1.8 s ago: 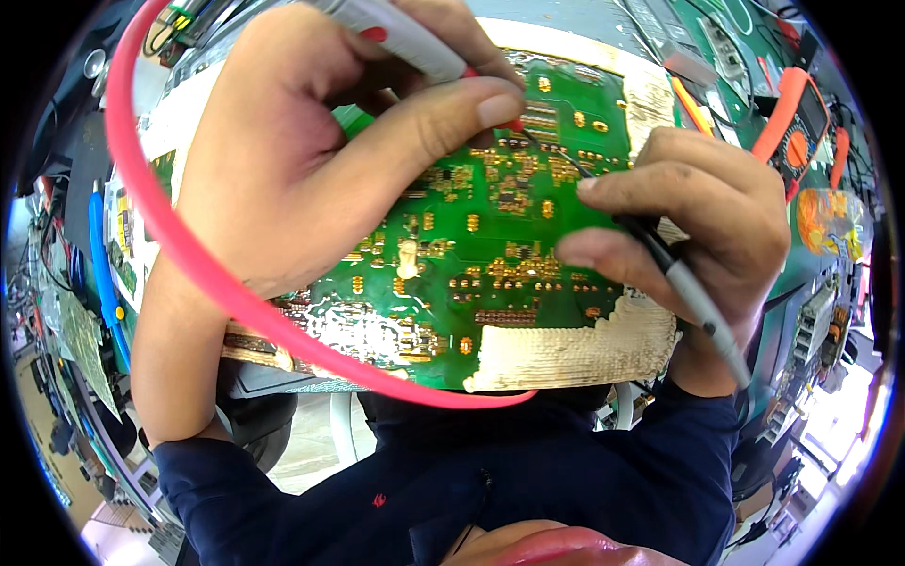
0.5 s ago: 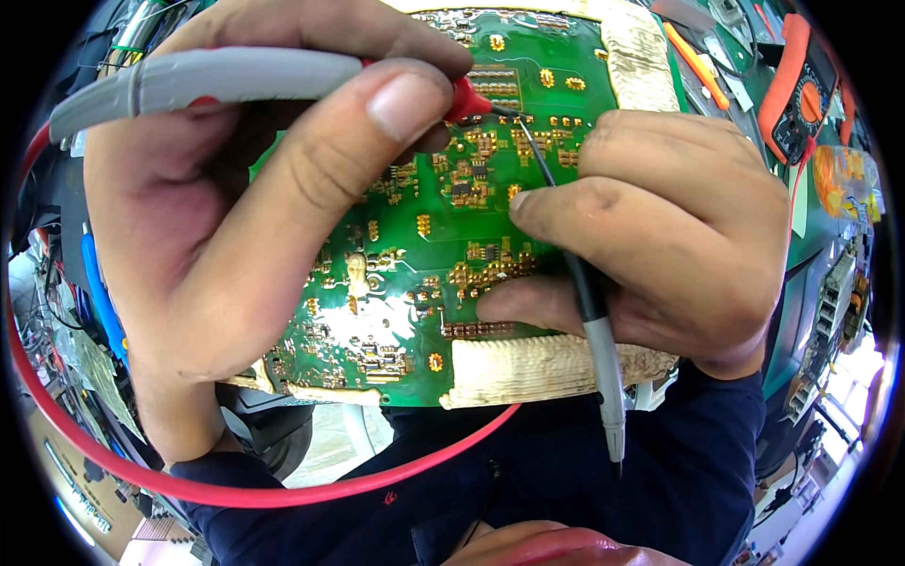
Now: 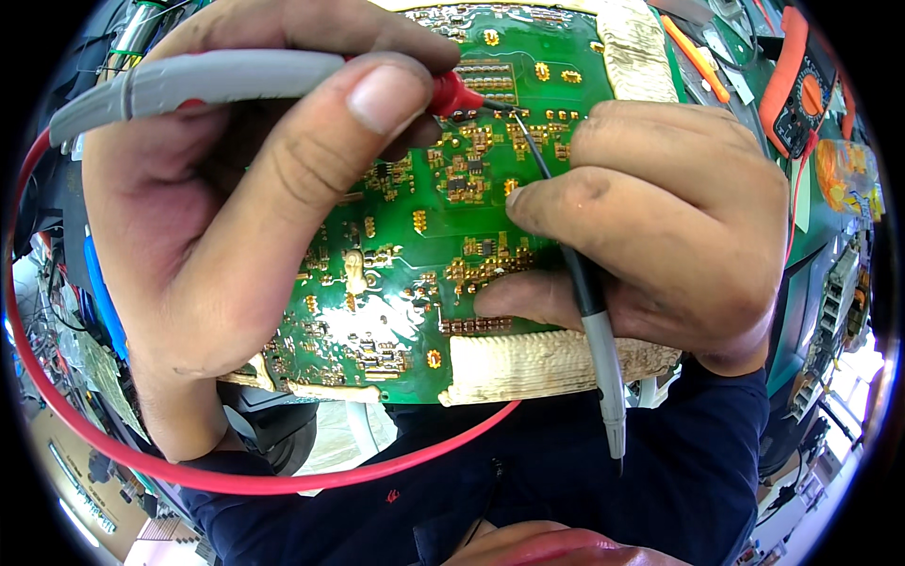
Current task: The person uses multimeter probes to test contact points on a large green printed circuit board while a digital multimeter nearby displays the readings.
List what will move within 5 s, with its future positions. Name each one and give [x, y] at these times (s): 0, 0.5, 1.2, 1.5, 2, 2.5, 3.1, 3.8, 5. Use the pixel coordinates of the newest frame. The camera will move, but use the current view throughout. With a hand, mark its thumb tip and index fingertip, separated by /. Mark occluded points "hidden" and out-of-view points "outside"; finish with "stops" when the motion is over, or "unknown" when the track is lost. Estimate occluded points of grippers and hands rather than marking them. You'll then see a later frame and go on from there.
red and gray multimeter probe: [276, 75] [283, 80] [265, 111] [269, 112] [275, 108] [315, 46] [280, 78] [327, 146] [342, 155]
black and gray multimeter probe: [587, 293] [583, 292] [534, 301] [542, 294] [553, 285] [675, 223] [750, 80] [743, 82] [759, 196]
left hand: [317, 85]/[351, 58] [346, 94]/[371, 59] [363, 117]/[384, 82] [361, 117]/[375, 78] [368, 105]/[389, 71] [379, 87]/[411, 59] [360, 116]/[384, 56] [373, 155]/[398, 82] [391, 162]/[425, 91]
right hand: [495, 315]/[537, 202] [501, 313]/[539, 210] [517, 265]/[544, 229] [498, 287]/[543, 228] [505, 287]/[543, 221] [543, 274]/[557, 166] outside/[623, 70] outside/[612, 70] [703, 106]/[640, 95]

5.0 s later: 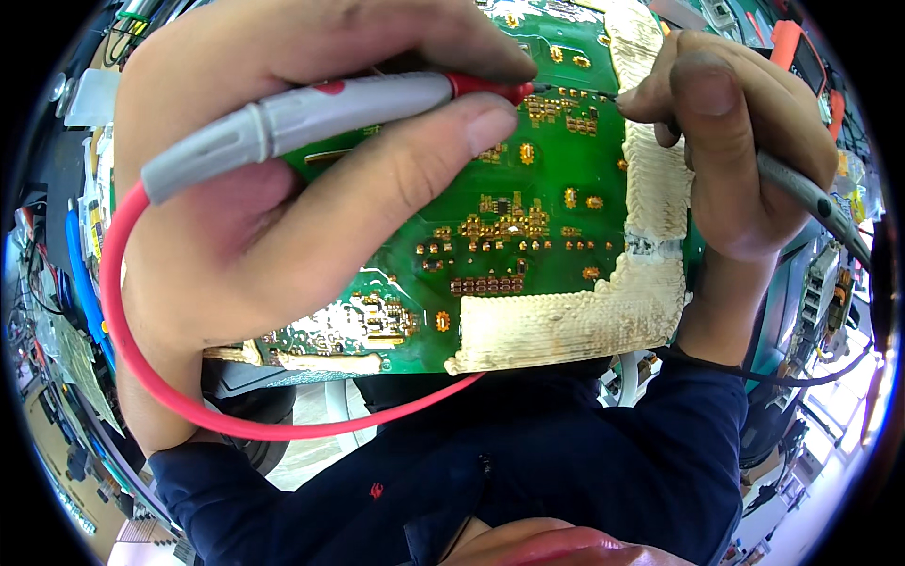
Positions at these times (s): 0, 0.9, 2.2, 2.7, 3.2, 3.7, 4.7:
red and gray multimeter probe: [371, 102] [381, 99] hidden hidden hidden hidden [393, 140]
black and gray multimeter probe: [749, 160] [740, 163] [741, 164] [742, 166] [743, 166] [741, 166] [787, 77]
left hand: [422, 109]/[455, 54] [443, 111]/[463, 53] unknown
right hand: [703, 81]/[645, 78] [694, 80]/[654, 95] [703, 89]/[652, 97] [701, 93]/[650, 97] [702, 91]/[651, 96] [698, 90]/[648, 100] outside

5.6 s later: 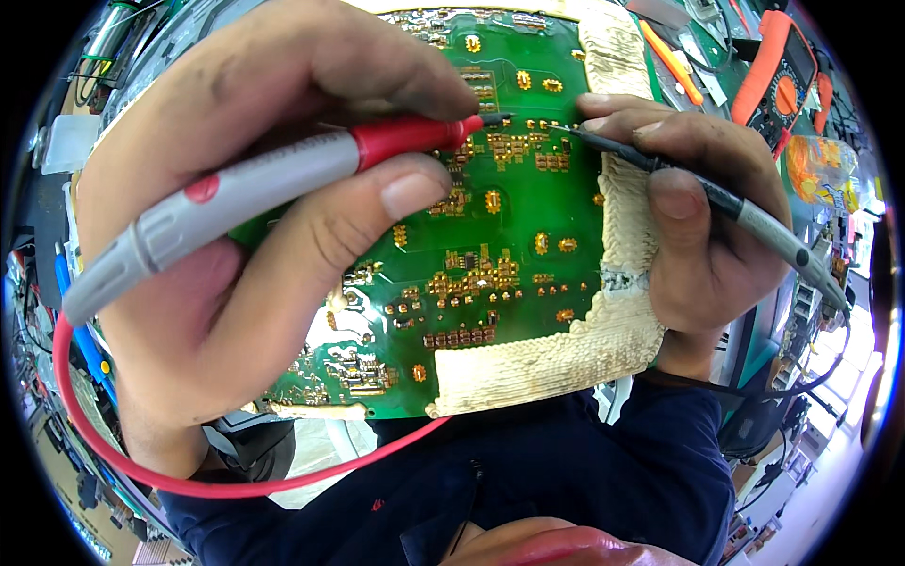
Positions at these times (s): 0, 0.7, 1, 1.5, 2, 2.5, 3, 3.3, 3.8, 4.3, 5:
red and gray multimeter probe: [290, 168] [306, 158] [305, 162] [277, 155] [349, 48] [342, 35] outside outside [515, 17] [532, 47] [531, 50]
black and gray multimeter probe: [721, 198] [705, 239] [699, 234] [635, 236] [613, 155] [611, 168] [640, 199] [654, 223] [652, 252] stops
left hand: [370, 178]/[389, 84] [389, 173]/[415, 79] [426, 166]/[460, 83] [390, 153]/[424, 117] [431, 94]/[462, 92] [413, 83]/[442, 72] outside outside outside outside outside
right hand: [659, 187]/[643, 122] [605, 217]/[619, 141] [596, 216]/[613, 138] [559, 195]/[574, 167] [564, 167]/[569, 135] [573, 176]/[580, 141] [583, 199]/[582, 148] [594, 193]/[596, 149] [599, 224]/[596, 168] [608, 222]/[595, 170] [615, 225]/[601, 170]

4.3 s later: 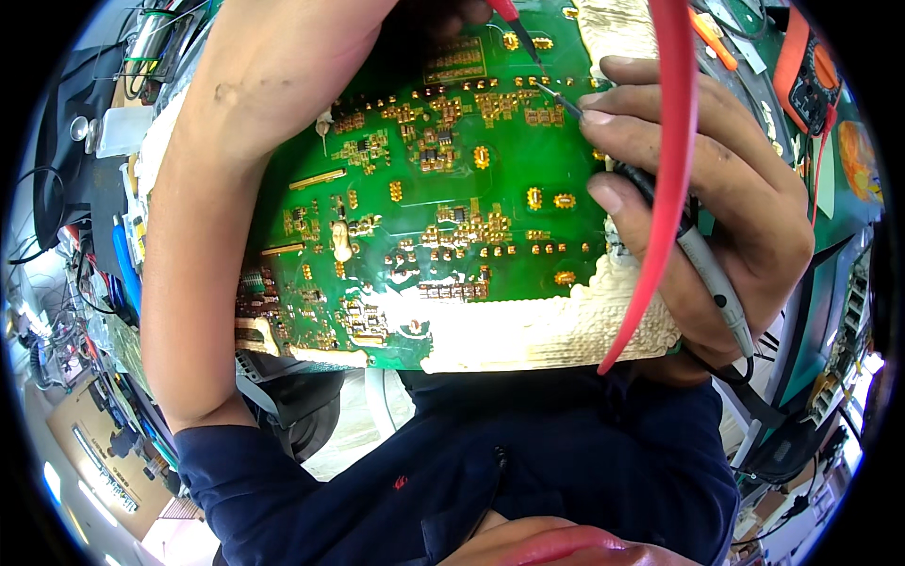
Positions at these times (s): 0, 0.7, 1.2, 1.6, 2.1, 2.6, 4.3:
red and gray multimeter probe: [502, 7] [500, 10] [474, 11] [474, 11] [480, 6] outside outside
right hand: [624, 187]/[595, 125] [632, 190]/[600, 124] [616, 180]/[601, 117] [623, 184]/[601, 117] [629, 185]/[607, 123] [595, 178]/[609, 141] [616, 187]/[597, 127]

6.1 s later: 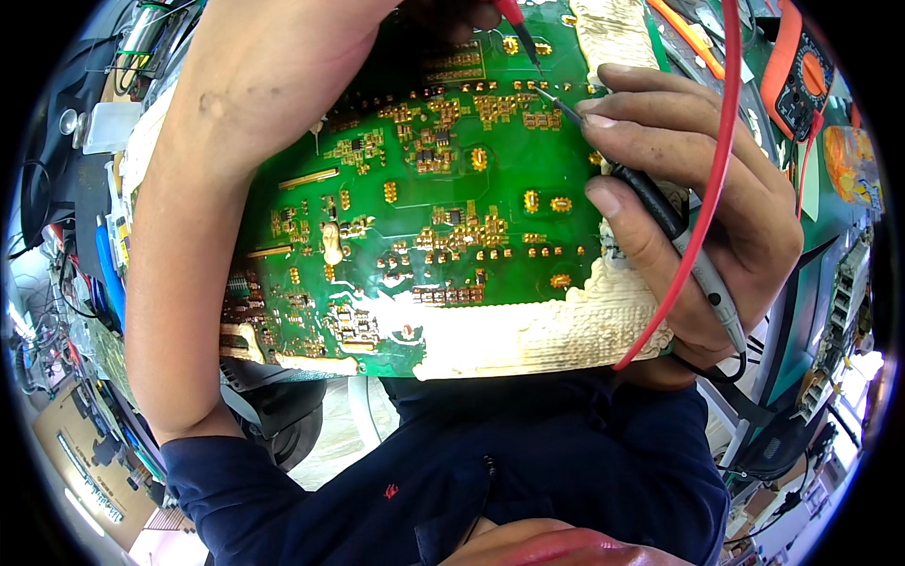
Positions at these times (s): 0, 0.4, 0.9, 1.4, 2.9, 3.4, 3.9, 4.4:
red and gray multimeter probe: [508, 8] [506, 9] [507, 14] [508, 14] [504, 15] outside outside outside
black and gray multimeter probe: [667, 221] [668, 223] [669, 221] [669, 221] [667, 227] [638, 227] [643, 215] [649, 201]
left hand: outside outside outside outside outside outside/[467, 4] [513, 6]/outside outside/[492, 2]
right hand: [612, 196]/[600, 127] [613, 195]/[603, 129] [608, 192]/[597, 125] [612, 192]/[597, 125] [600, 194]/[589, 130] [579, 189]/[595, 142] [585, 187]/[590, 137] [573, 174]/[585, 128]

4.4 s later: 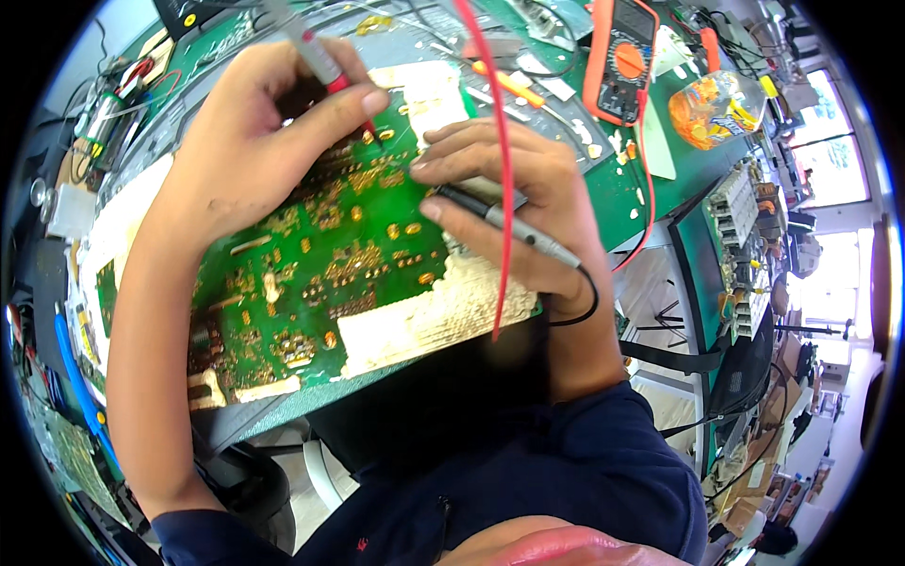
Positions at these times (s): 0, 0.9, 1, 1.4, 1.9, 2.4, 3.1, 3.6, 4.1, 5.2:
red and gray multimeter probe: [322, 65] [386, 115] [385, 126] [387, 107] [315, 112] [327, 116] [334, 117] [336, 120] [342, 117] [353, 121]
black and gray multimeter probe: [485, 211] [552, 186] [551, 179] [546, 176] [555, 176] [551, 179] [554, 166] [557, 156] [545, 120] [549, 114]
left hand: [369, 100]/[358, 109] [401, 72]/[387, 98] [396, 85]/[383, 107] [397, 68]/[384, 77] [376, 144]/[371, 125] [370, 147]/[367, 131] [364, 145]/[365, 130] [371, 156]/[362, 144] [370, 159]/[358, 151] [382, 147]/[353, 140]
right hand: [429, 211]/[427, 177] [486, 159]/[494, 123] [489, 157]/[492, 123] [480, 163]/[498, 118] [500, 144]/[495, 131] [496, 146]/[487, 136] unknown

